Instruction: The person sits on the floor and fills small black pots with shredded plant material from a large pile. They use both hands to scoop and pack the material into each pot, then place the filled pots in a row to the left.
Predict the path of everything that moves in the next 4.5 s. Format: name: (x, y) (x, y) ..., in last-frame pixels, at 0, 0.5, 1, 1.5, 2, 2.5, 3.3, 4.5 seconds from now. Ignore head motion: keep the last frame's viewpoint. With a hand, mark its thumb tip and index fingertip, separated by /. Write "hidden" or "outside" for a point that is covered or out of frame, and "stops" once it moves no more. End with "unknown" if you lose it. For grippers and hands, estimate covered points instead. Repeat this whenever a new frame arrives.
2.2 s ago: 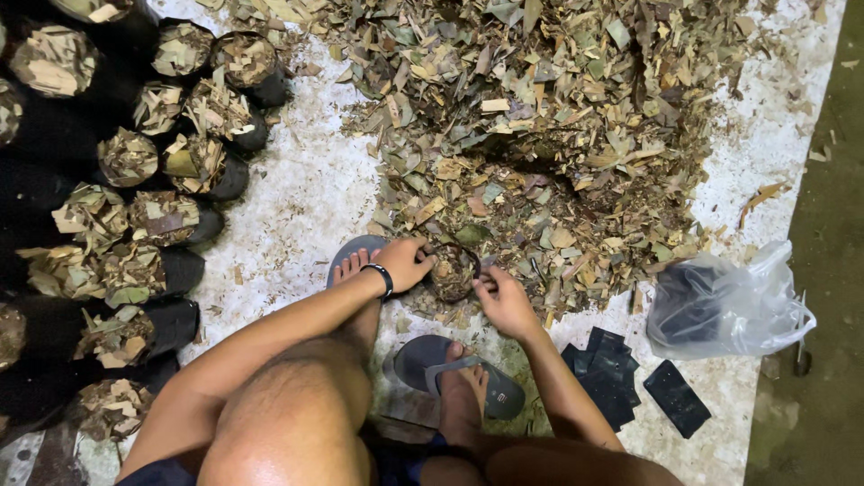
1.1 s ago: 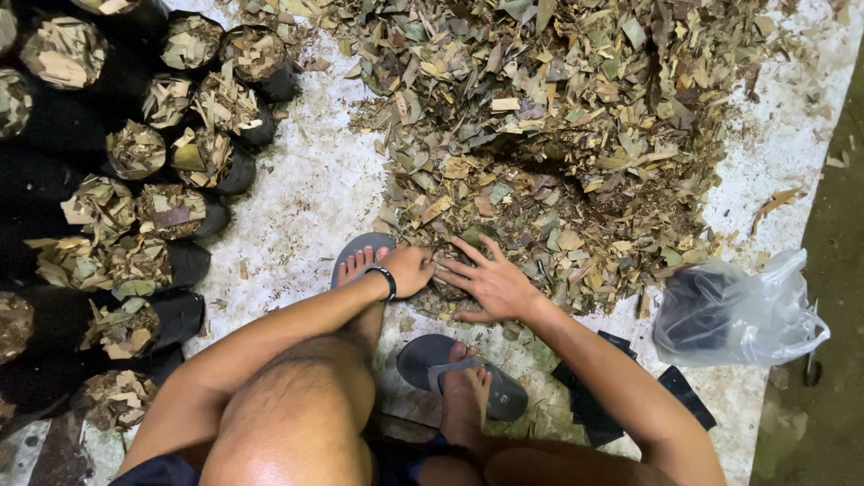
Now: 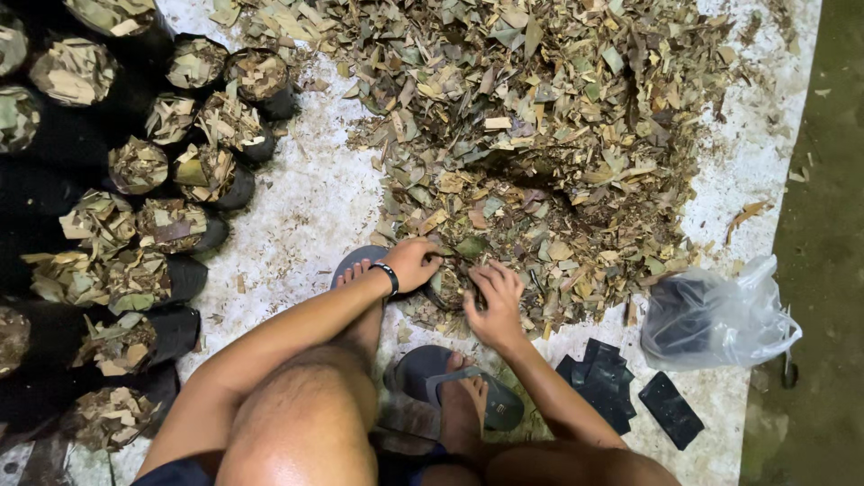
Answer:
left hand: (438, 261)/(440, 252) (437, 256)/(437, 251) (435, 258)/(436, 256) (435, 258)/(434, 257) (434, 261)/(437, 246) (440, 307)/(452, 293) (442, 269)/(443, 254) (438, 266)/(434, 252)
right hand: (467, 291)/(470, 271) (434, 308)/(446, 270) (439, 318)/(453, 275) (434, 321)/(444, 271) (469, 291)/(471, 261) (456, 303)/(455, 298) (473, 287)/(478, 266) (531, 243)/(530, 229)

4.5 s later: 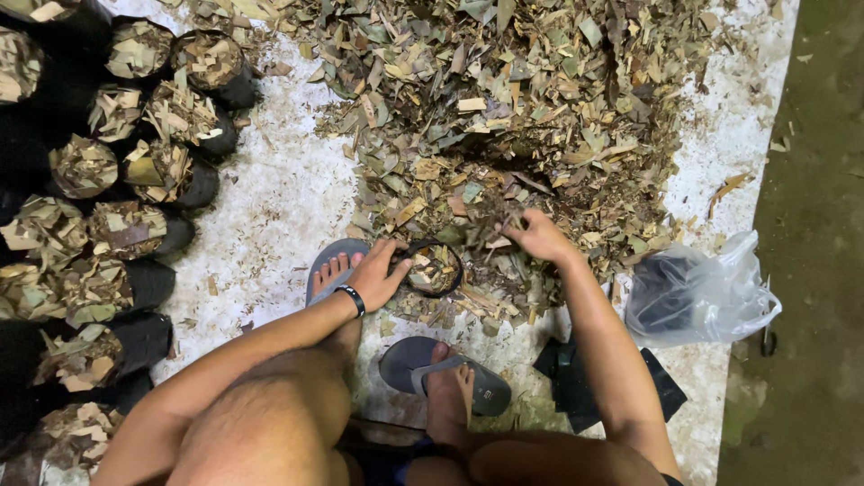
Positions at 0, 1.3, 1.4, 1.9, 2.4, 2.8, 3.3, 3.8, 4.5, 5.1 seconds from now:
small black plastic pot: (433, 269) (428, 269) (428, 267) (419, 264) (418, 271) (422, 276) (424, 272) (419, 268) (427, 272) (414, 272)
handful of shredded leaves: (512, 225) (479, 225) (461, 225) hidden hidden hidden hidden hidden hidden hidden
left hand: (407, 263)/(404, 247) (411, 260)/(412, 240) (411, 258)/(410, 237) (408, 249)/(405, 242) (412, 243)/(415, 239) (420, 247)/(422, 240) (440, 228)/(443, 225) (417, 247)/(431, 239) (444, 251)/(447, 246) (410, 227)/(421, 217)
right hand: (506, 231)/(504, 215) (475, 232)/(477, 211) (467, 242)/(464, 221) (438, 292)/(421, 253) (418, 305)/(415, 270) (413, 307)/(420, 271) (409, 303)/(416, 270) (409, 303)/(411, 268) (415, 307)/(418, 273) (439, 299)/(419, 269)

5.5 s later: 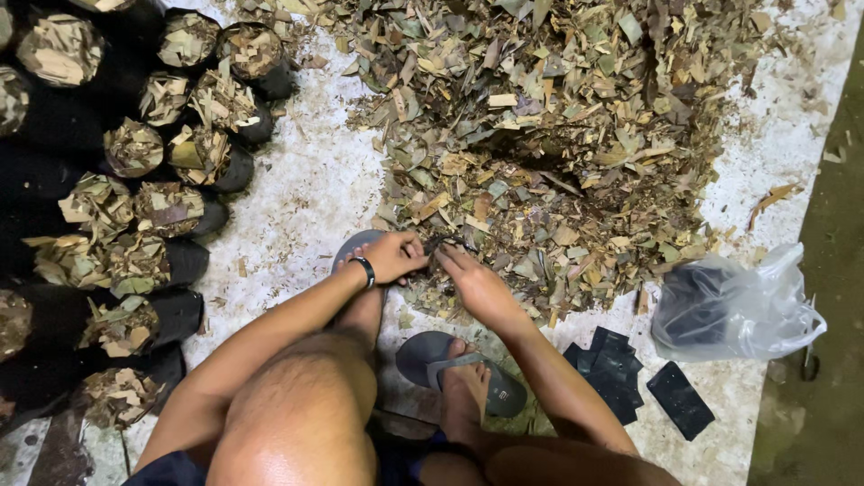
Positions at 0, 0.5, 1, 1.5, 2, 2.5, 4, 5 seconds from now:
left hand: (425, 262)/(419, 259) (425, 262)/(412, 264) (428, 267)/(414, 269) (428, 272)/(417, 281) (427, 273)/(423, 287) (425, 270)/(414, 280) (437, 291)/(420, 306) (426, 280)/(414, 283)
right hand: (469, 278)/(440, 250) (466, 288)/(431, 260) (458, 292)/(433, 267) (449, 276)/(433, 263) (449, 277)/(439, 263) (449, 279)/(433, 261) (441, 290)/(436, 272) (447, 288)/(434, 267)

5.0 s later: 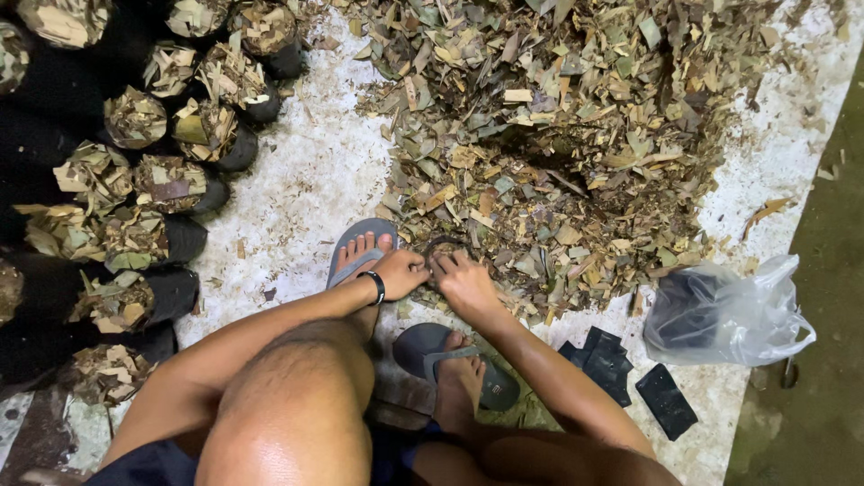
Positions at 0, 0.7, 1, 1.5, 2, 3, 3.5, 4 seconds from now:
left hand: (428, 272)/(415, 274) (425, 247)/(417, 244) (439, 243)/(438, 225) (456, 262)/(452, 227) (458, 272)/(460, 243) (469, 260)/(466, 242) (463, 250)/(463, 239) (431, 237)/(431, 228)
right hand: (450, 280)/(438, 259) (450, 287)/(438, 265) (475, 269)/(480, 254) (462, 269)/(472, 240) (460, 276)/(458, 259) (479, 273)/(479, 265) (482, 263)/(485, 262) (478, 265)/(478, 244)

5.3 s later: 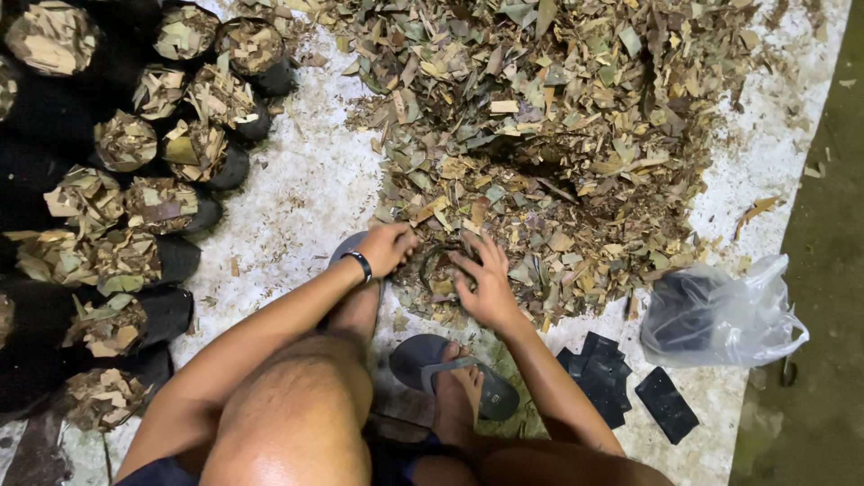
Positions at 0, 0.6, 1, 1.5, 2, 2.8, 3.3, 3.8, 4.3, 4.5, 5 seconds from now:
left hand: (413, 242)/(412, 242) (426, 264)/(420, 259) (428, 260)/(429, 257) (417, 252)/(421, 250) (427, 271)/(426, 261) (429, 269)/(431, 261) (429, 264)/(422, 261) (426, 278)/(415, 280) (428, 266)/(429, 260) (430, 264)/(435, 253) (422, 263)/(421, 259)
right hand: (455, 276)/(448, 255) (437, 292)/(433, 266) (431, 296)/(434, 264) (446, 286)/(451, 254) (457, 285)/(453, 259) (426, 297)/(437, 265) (449, 278)/(444, 258) (470, 268)/(469, 264) (442, 308)/(440, 273) (430, 304)/(437, 261) (443, 296)/(464, 257)

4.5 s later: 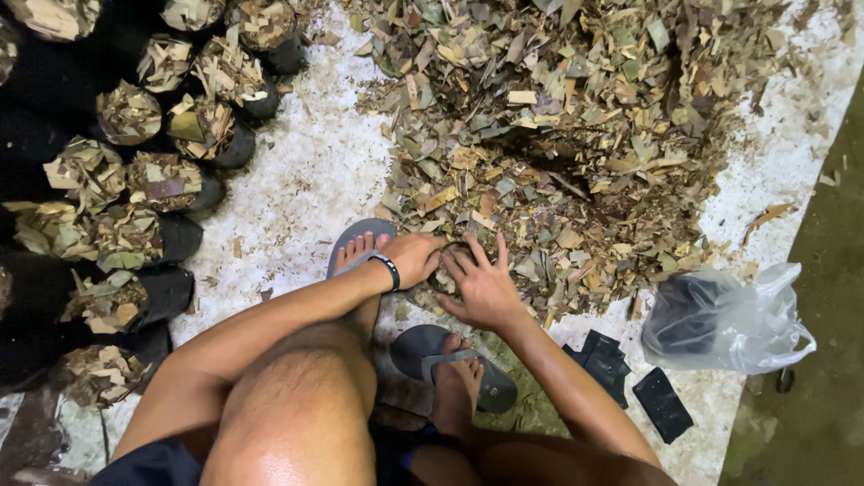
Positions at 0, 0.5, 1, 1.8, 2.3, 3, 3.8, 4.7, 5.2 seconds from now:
left hand: (437, 258)/(442, 246) (428, 256)/(428, 251) (434, 272)/(425, 266) (432, 268)/(427, 264) (456, 240)/(457, 234) (423, 263)/(418, 257) (429, 263)/(422, 261) (427, 270)/(416, 268) (427, 276)/(415, 272)
right hand: (437, 299)/(445, 255) (450, 292)/(473, 253) (456, 299)/(443, 268) (437, 312)/(441, 268) (474, 284)/(467, 264) (449, 294)/(437, 265) (434, 309)/(437, 265) (448, 305)/(436, 276) (435, 296)/(432, 268)

